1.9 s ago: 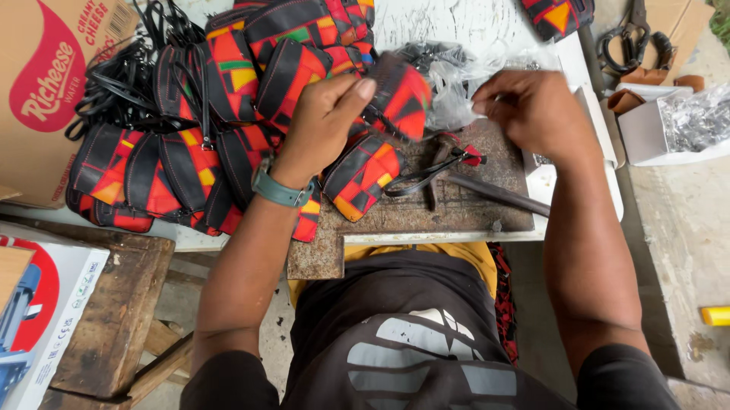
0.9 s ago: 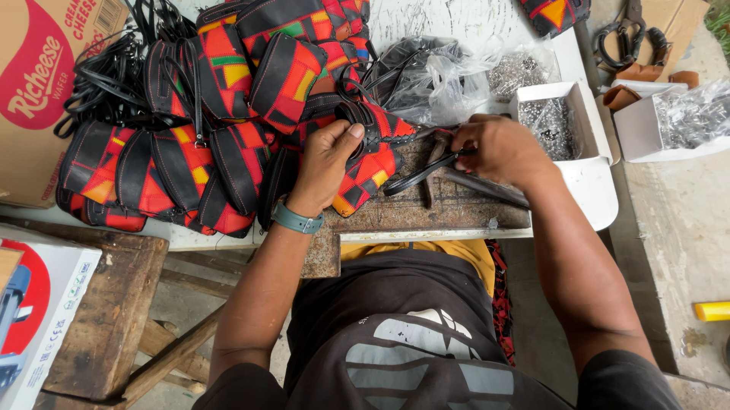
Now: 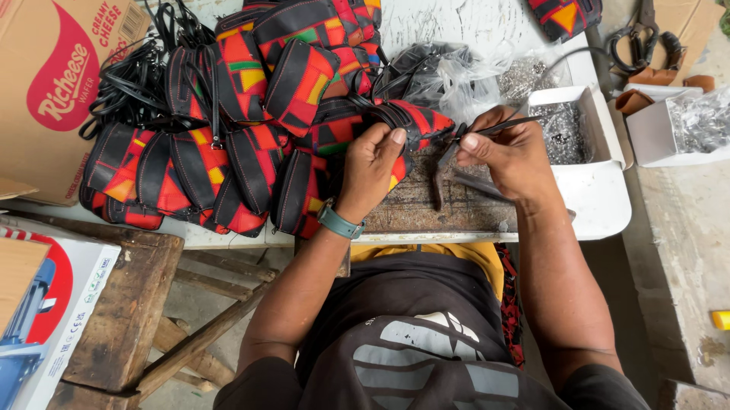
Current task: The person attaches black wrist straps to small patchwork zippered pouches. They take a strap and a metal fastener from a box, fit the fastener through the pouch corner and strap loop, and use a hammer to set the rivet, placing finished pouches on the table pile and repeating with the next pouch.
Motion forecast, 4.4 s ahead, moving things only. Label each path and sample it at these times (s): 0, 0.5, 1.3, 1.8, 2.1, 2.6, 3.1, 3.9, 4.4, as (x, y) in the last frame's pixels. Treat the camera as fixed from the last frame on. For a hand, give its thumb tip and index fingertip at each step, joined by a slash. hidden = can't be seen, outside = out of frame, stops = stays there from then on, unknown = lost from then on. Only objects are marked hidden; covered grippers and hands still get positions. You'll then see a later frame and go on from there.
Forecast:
red patchwork zippered pouch: (411, 123) (391, 127) (377, 110) (371, 116) stops
black wrist strap: (519, 118) (523, 125) (525, 98) (472, 149) (444, 144) (437, 182) (421, 202) (422, 171) (459, 89)
left hand: (401, 133)/(398, 151) (401, 133)/(397, 153) (402, 145)/(396, 143) (429, 128)/(437, 115) (430, 137)/(444, 131) (448, 154)/(452, 145) (445, 153)/(453, 149) (435, 157)/(452, 154) (440, 151)/(447, 140)
right hand: (468, 138)/(473, 133) (463, 138)/(471, 120) (472, 123)/(478, 117) (437, 151)/(449, 136) (469, 144)/(472, 135) (461, 150)/(474, 141) (462, 154)/(464, 136) (500, 142)/(500, 135) (468, 159)/(473, 157)

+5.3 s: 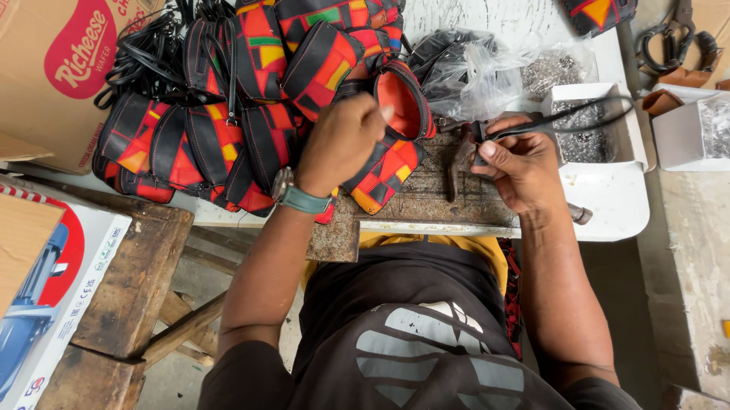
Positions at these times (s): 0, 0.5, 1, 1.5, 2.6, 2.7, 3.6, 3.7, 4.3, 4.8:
red patchwork zippered pouch: (403, 100) (403, 100) (403, 100) (403, 100) (393, 123) (395, 125) (434, 167) stops
red patchwork zippered pouch: (383, 172) (379, 178) (417, 194) (450, 139) (496, 98) (492, 84) (454, 104) (453, 106) (459, 116) (457, 117)
black wrist strap: (559, 118) (516, 112) (526, 126) (571, 118) (640, 76) (628, 65) (583, 110) (583, 117) (559, 107) (559, 108)
left hand: (390, 111)/(374, 125) (387, 158)/(376, 153) (391, 152)/(408, 154) (442, 158)/(436, 160) (410, 164)/(384, 142) (409, 167)/(394, 157) (449, 118)/(455, 113) (449, 122)/(454, 118) (460, 124)/(461, 141) (464, 130)/(461, 138)
right hand: (487, 144)/(492, 127) (475, 158)/(476, 130) (472, 168)/(471, 143) (492, 175)/(495, 129) (557, 113)/(558, 92) (547, 101)/(550, 78) (520, 139)/(519, 125) (518, 146)/(517, 132) (490, 148)/(497, 130) (494, 143)/(498, 131)

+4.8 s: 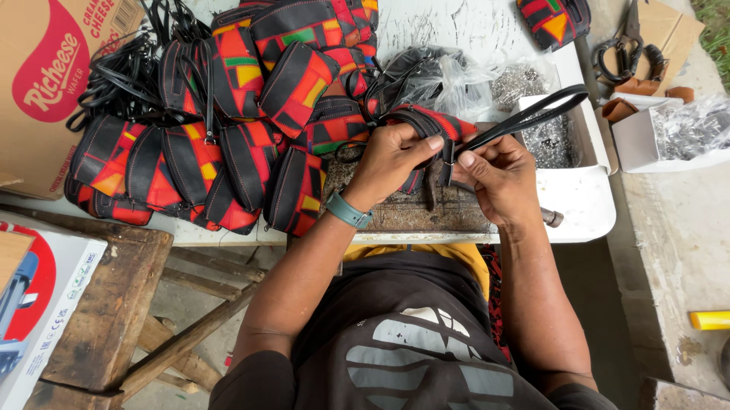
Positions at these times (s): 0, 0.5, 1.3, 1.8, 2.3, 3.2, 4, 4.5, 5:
red patchwork zippered pouch: (431, 130) (439, 132) (435, 129) (431, 132) (400, 119) (391, 116) stops
black wrist strap: (525, 118) (532, 106) (516, 111) (535, 95) (550, 139) (514, 167) (519, 177) (516, 197) (542, 177)
left hand: (438, 141)/(437, 149) (434, 126)/(436, 140) (451, 140)/(445, 146) (440, 125)/(445, 137) (424, 169)/(413, 155) (425, 144)/(438, 138) (422, 149)/(432, 156) (433, 177)/(434, 177) (444, 190)/(440, 197)
right hand: (467, 153)/(470, 142) (477, 148)/(478, 133) (464, 155)/(474, 149) (471, 148)/(481, 141) (488, 141)/(495, 129) (449, 161)/(451, 150) (450, 160)/(464, 156) (450, 166)/(467, 169) (462, 181)/(470, 149)

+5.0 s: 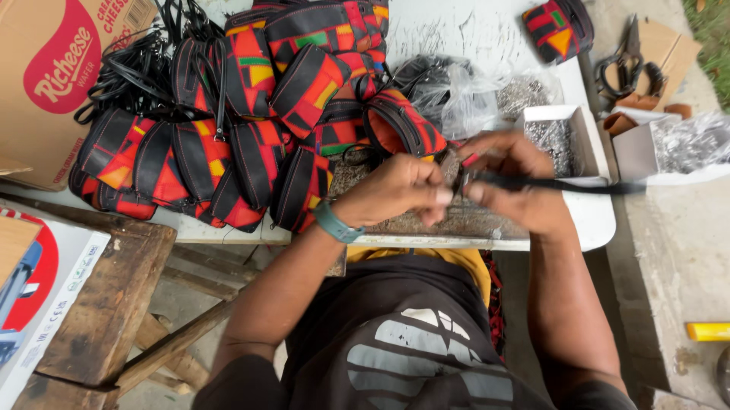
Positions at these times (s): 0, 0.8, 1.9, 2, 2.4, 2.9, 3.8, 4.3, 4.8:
black wrist strap: (547, 184) (502, 344) (509, 153) (481, 113) (456, 96) (417, 94) (421, 101) (402, 110) (403, 119)
left hand: (450, 195)/(446, 202) (410, 305)/(402, 309) (493, 171)/(473, 154) (494, 155)/(475, 155) (468, 128)/(456, 134) (441, 137)/(441, 137) (443, 151)/(445, 145) (434, 152)/(434, 148) (443, 153)/(443, 149)
right hand: (469, 186)/(478, 155) (445, 323)/(437, 314) (475, 174)/(487, 181) (456, 186)/(467, 175) (469, 170)/(463, 170) (541, 141)/(544, 136) (480, 184)/(473, 169) (465, 165)/(476, 151) (456, 170)/(462, 165)

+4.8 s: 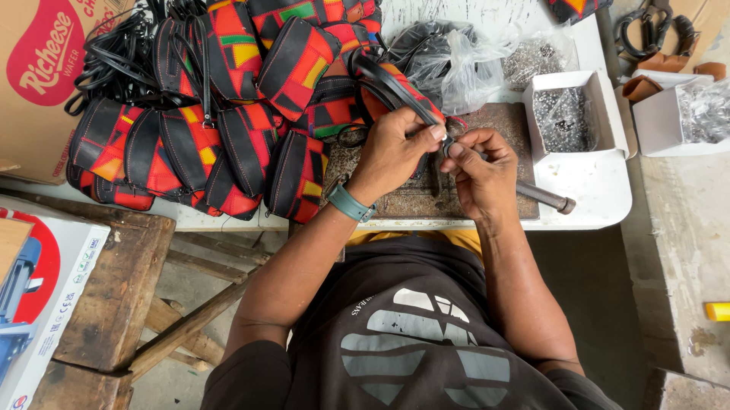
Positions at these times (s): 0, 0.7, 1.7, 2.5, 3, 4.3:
black wrist strap: (399, 93) (430, 96) (395, 112) (402, 115) (403, 120) (406, 163)
left hand: (442, 128)/(442, 124) (459, 149)/(458, 147) (444, 142)/(442, 132) (445, 142)/(451, 137) (450, 147)/(459, 132) (456, 180)/(454, 159)
right hand: (457, 146)/(464, 141) (464, 167)/(468, 157) (458, 160)/(465, 150) (462, 152)/(466, 152) (467, 150)/(475, 146) (468, 165)/(480, 163)

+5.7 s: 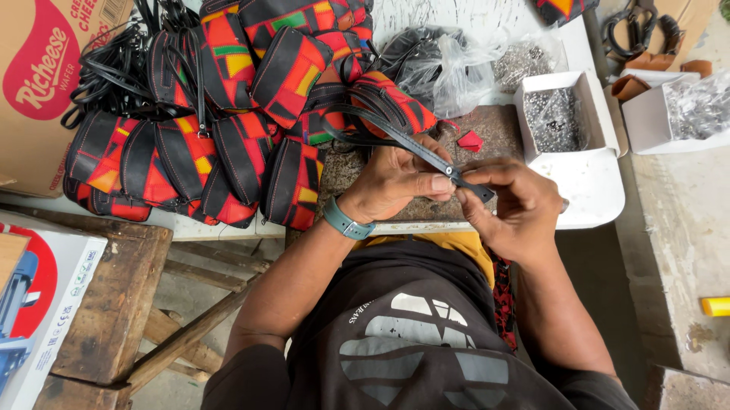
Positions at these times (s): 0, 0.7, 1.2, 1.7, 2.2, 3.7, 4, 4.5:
red patchwork zippered pouch: (390, 107) (390, 107) (390, 107) (390, 107) (390, 107) (390, 107) (390, 101) (411, 118)
black wrist strap: (394, 136) (394, 144) (392, 162) (393, 142) (387, 156) (441, 128) (546, 137) (505, 181)
left hand: (441, 179)/(447, 163) (445, 175)/(455, 158) (454, 183)/(459, 164) (446, 194)/(452, 172) (446, 194)/(449, 170) (442, 137)/(429, 106) (405, 117)/(381, 123) (415, 132)/(396, 144)
right hand: (459, 192)/(468, 182) (471, 180)/(489, 173) (472, 176)/(488, 169) (462, 187)/(478, 188) (462, 191)/(471, 186) (447, 145)/(458, 132) (471, 135)/(482, 129) (451, 153)/(459, 148)

